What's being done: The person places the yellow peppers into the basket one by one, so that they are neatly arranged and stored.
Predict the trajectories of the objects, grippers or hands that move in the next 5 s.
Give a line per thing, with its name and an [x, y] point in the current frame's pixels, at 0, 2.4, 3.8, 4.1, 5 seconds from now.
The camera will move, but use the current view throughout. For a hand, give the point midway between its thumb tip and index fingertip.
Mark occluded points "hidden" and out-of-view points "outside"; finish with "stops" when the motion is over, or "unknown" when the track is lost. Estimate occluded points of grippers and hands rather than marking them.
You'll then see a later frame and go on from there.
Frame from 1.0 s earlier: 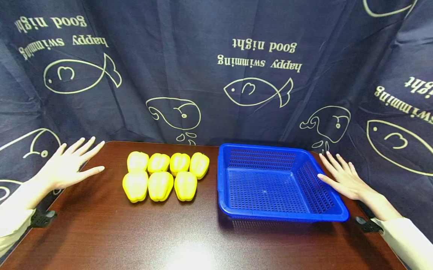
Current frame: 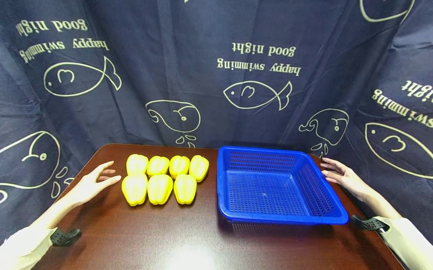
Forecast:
yellow bell pepper: [135, 189] [134, 189] [149, 176] [160, 173] [196, 164]
left hand: [114, 170] [126, 185] [143, 171] [153, 167] [189, 157]

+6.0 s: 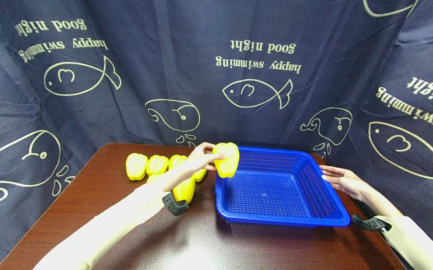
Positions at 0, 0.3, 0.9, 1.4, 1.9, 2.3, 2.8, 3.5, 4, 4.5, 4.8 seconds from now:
yellow bell pepper: [226, 160] [236, 158] [254, 159] [265, 162] [274, 164] [281, 168] [284, 171] [285, 175] [288, 177] [289, 177] [291, 178]
left hand: [221, 153] [230, 151] [249, 152] [261, 155] [272, 158] [279, 162] [282, 165] [283, 170] [286, 173] stops

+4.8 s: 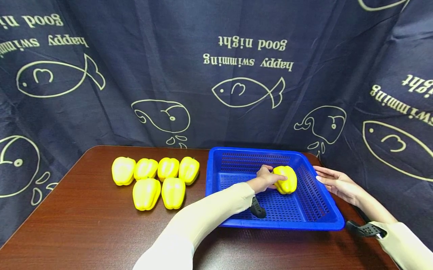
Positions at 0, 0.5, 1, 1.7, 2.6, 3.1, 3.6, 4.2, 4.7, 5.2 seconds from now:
left hand: [281, 175] [283, 176] [283, 175] [280, 166] [250, 157] [223, 150] [197, 147] [165, 150] [141, 155] [125, 156]

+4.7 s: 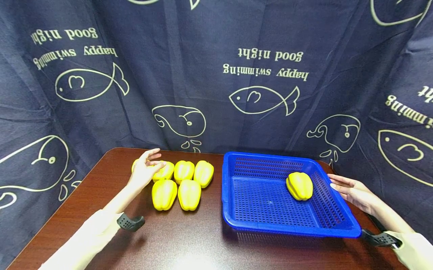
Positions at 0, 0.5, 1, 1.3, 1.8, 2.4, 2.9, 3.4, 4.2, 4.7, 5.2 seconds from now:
yellow bell pepper: [137, 167] [137, 167] [137, 167] [137, 167] [137, 167] [143, 172] [142, 173] [140, 174] [137, 172] [142, 168] [153, 166]
left hand: [161, 157] [146, 157] [137, 158] [134, 160] [136, 164] [138, 164] [136, 166] [132, 168] [129, 166] [133, 163] [145, 161]

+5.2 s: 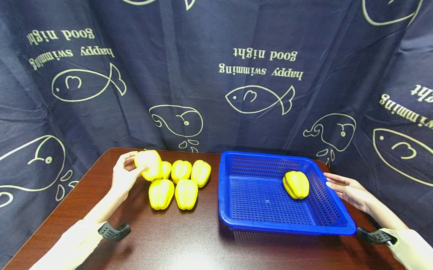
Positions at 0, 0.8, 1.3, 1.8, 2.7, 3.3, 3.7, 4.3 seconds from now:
yellow bell pepper: [149, 165] [180, 165] [203, 161] [225, 160] [255, 157] [272, 166] [277, 173] [278, 180]
left hand: [142, 160] [173, 159] [198, 154] [220, 152] [252, 150] [270, 159] [276, 166] [278, 174]

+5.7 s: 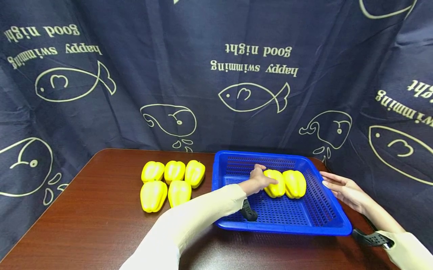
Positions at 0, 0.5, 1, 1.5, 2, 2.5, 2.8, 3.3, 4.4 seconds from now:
left hand: [273, 177] [270, 170] [271, 161] [262, 154] [245, 152] [216, 153] [196, 155] [172, 163] [143, 184]

